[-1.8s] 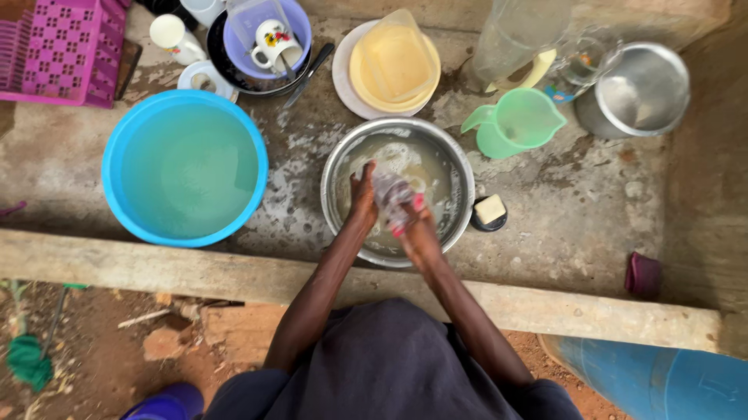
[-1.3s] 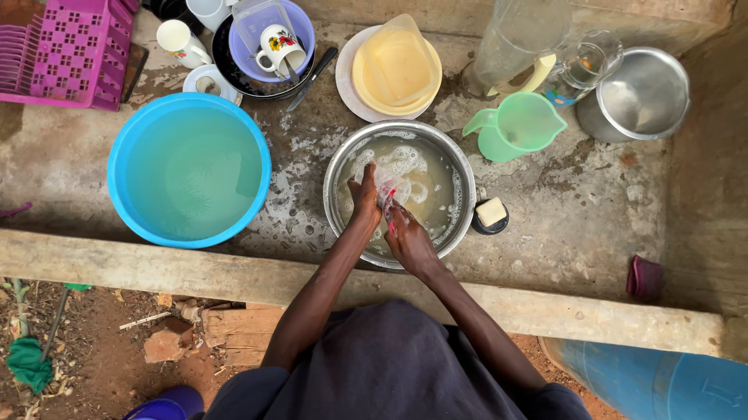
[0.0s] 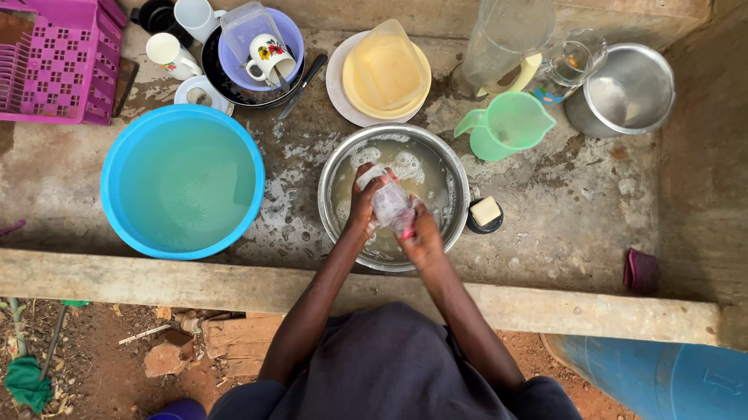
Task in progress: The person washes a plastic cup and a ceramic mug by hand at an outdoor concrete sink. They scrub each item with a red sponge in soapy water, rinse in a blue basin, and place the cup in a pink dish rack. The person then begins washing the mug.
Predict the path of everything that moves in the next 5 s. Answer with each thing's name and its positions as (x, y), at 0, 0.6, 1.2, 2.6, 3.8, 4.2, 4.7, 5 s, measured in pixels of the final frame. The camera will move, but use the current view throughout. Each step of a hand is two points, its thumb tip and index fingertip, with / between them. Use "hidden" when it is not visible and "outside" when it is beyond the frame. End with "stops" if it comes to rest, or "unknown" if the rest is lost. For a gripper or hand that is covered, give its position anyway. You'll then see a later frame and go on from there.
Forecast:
translucent plastic cup: (383, 196) (385, 198) (380, 200) (382, 199) (381, 199) (378, 190) (375, 180) (382, 185)
red mesh sponge: (406, 223) (389, 209) (380, 209) (386, 203) (380, 202) (383, 196) (380, 189) (387, 192)
left hand: (383, 180)/(377, 164) (379, 178)/(388, 183) (372, 178)/(385, 185) (383, 180)/(385, 183) (376, 178)/(383, 184) (380, 171)/(378, 172) (377, 162)/(370, 161) (383, 167)/(376, 164)
right hand: (414, 202)/(403, 194) (377, 232)/(383, 209) (410, 239)/(386, 219) (390, 219)/(383, 212) (387, 219)/(388, 208) (392, 223)/(385, 214) (376, 217)/(380, 189) (389, 224)/(389, 217)

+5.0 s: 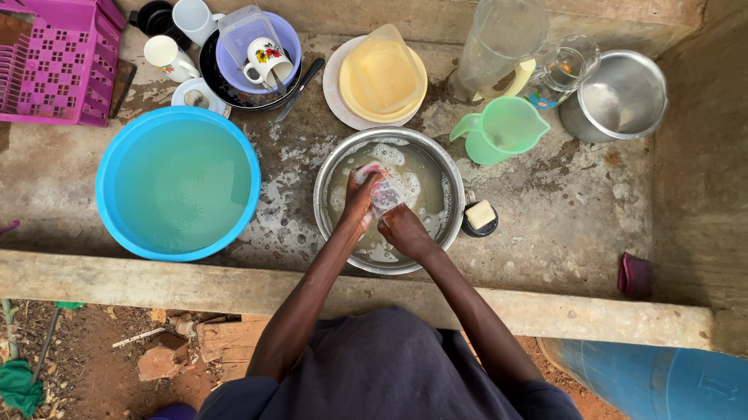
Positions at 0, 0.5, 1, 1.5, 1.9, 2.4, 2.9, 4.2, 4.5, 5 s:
translucent plastic cup: (379, 190) (378, 194) (377, 200) (379, 199) (382, 197) (389, 209) (400, 222) (391, 217) (382, 211) (372, 196)
red mesh sponge: (383, 197) (381, 194) (381, 205) (381, 203) (385, 201) (409, 229) (469, 224) (482, 223) (483, 217) (483, 217)
left hand: (380, 173)/(373, 169) (381, 183)/(376, 172) (375, 184)/(382, 180) (377, 184)/(383, 182) (380, 181)/(385, 180) (383, 185)/(390, 190) (395, 193)/(401, 199) (381, 190)/(390, 196) (373, 185)/(382, 190) (364, 175)/(363, 171)
right hand: (385, 230)/(386, 222) (378, 235)/(372, 208) (384, 230)/(380, 210) (380, 228)/(373, 215) (388, 217)/(380, 200) (427, 251)/(405, 221) (487, 232)/(492, 220) (496, 241)/(504, 244) (508, 239)/(525, 236) (377, 207)/(392, 186)

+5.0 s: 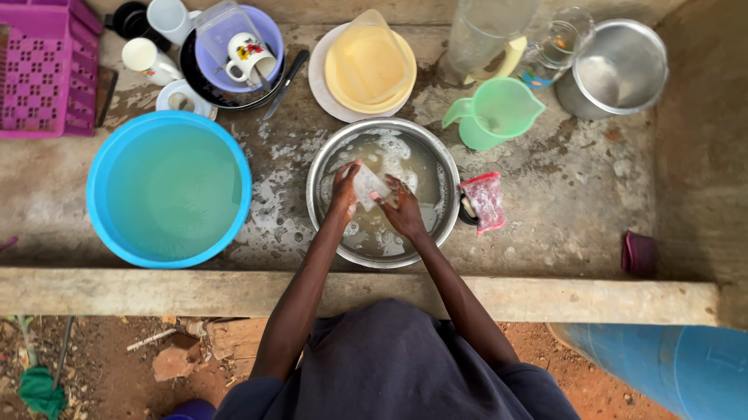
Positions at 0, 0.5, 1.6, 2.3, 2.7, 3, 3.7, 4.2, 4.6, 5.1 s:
translucent plastic cup: (367, 186) (369, 193) (375, 193) (360, 174) (355, 175) (359, 173) (380, 193) (385, 190) (385, 194) (368, 198)
left hand: (358, 164)/(357, 160) (369, 166)/(363, 188) (368, 171)/(373, 177) (370, 173)/(357, 152) (365, 167)/(339, 164) (373, 162)/(347, 164) (376, 174)/(390, 181) (374, 171)/(383, 185) (371, 171)/(388, 190) (360, 169)/(360, 185)
right hand: (373, 196)/(387, 174) (379, 187)/(392, 191) (388, 168)/(376, 172) (410, 177)/(402, 179) (409, 185)/(398, 181) (407, 182)/(397, 180) (391, 183)/(379, 181) (392, 214)/(380, 202) (366, 216)/(377, 185) (389, 211)/(370, 200)

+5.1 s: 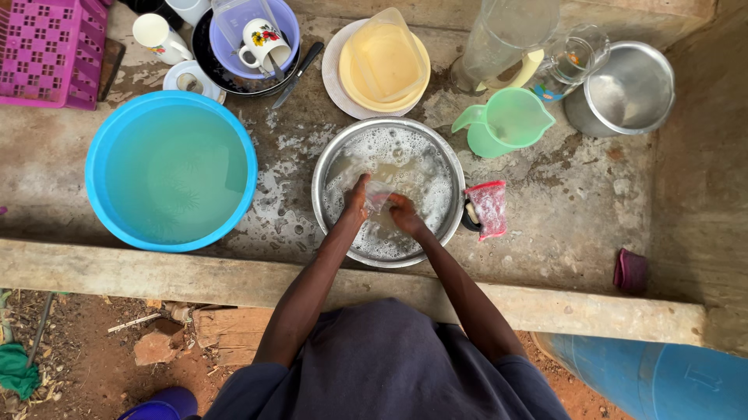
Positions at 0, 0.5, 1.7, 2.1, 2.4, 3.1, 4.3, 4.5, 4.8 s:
translucent plastic cup: (375, 198) (365, 185) (395, 185) (382, 197) (384, 203) (390, 193) (381, 181) (376, 178) (388, 178)
left hand: (371, 169)/(368, 185) (373, 170)/(351, 180) (384, 189)/(380, 185) (381, 183)/(388, 185) (380, 182)/(389, 187) (378, 172)/(390, 180) (371, 165)/(384, 176) (360, 158)/(378, 166) (387, 165)/(381, 167)
right hand: (396, 213)/(378, 201) (393, 193)/(383, 194) (382, 190)/(395, 179) (407, 175)/(401, 174) (422, 177)/(416, 170) (414, 178)/(401, 183) (382, 215)/(373, 199) (400, 202)/(392, 207) (388, 192)/(387, 191)

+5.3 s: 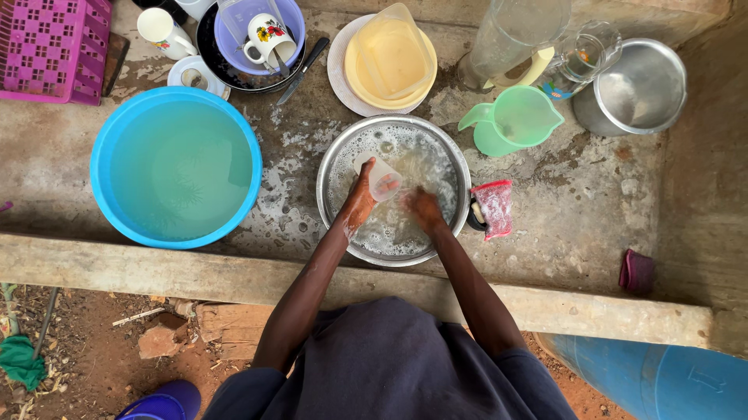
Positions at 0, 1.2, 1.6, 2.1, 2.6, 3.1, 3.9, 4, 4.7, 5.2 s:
translucent plastic cup: (383, 181) (389, 178) (387, 190) (387, 208) (398, 207) (407, 192) (412, 179) (412, 180) (309, 168) (189, 173)
left hand: (370, 161)/(381, 163) (386, 173)/(392, 178) (384, 178)/(387, 184) (387, 185)/(395, 193) (395, 184)/(404, 189) (404, 201)/(409, 177) (404, 191)/(405, 166) (401, 190)/(391, 162) (318, 188)/(295, 150) (198, 180)/(170, 162)
right hand: (418, 185)/(408, 188) (394, 194)/(405, 177) (394, 191)/(410, 181) (379, 237)/(390, 180) (397, 225)/(402, 185) (400, 207)/(412, 175) (432, 178)/(409, 170) (431, 175)/(403, 170) (326, 170)/(325, 156) (272, 181)/(293, 163)

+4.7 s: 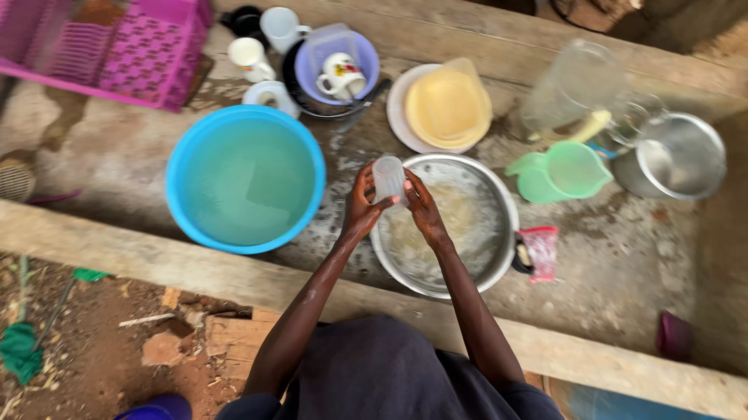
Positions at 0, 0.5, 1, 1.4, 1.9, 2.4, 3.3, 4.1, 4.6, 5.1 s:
translucent plastic cup: (389, 180) (274, 178) (276, 177) (277, 172) (271, 166) (283, 170) (277, 161) (284, 168) (284, 164) (279, 175)
blue plastic basin: (245, 178) (245, 178) (263, 193) (273, 182) (273, 169) stops
left hand: (399, 199)/(375, 163) (284, 185)/(257, 167) (282, 179)/(258, 163) (280, 173)/(264, 164) (280, 169)/(267, 161) (279, 155)/(282, 158) (260, 138)/(283, 153) (270, 149)/(289, 161) (267, 145)/(292, 159) (272, 146)/(286, 161)
right hand: (408, 183)/(402, 170) (339, 191)/(359, 176) (333, 191)/(337, 181) (336, 185)/(338, 178) (284, 185)/(277, 152) (287, 172)/(290, 151) (272, 155)/(266, 150) (272, 180)/(275, 168) (272, 177)/(271, 167) (281, 182)/(282, 184)

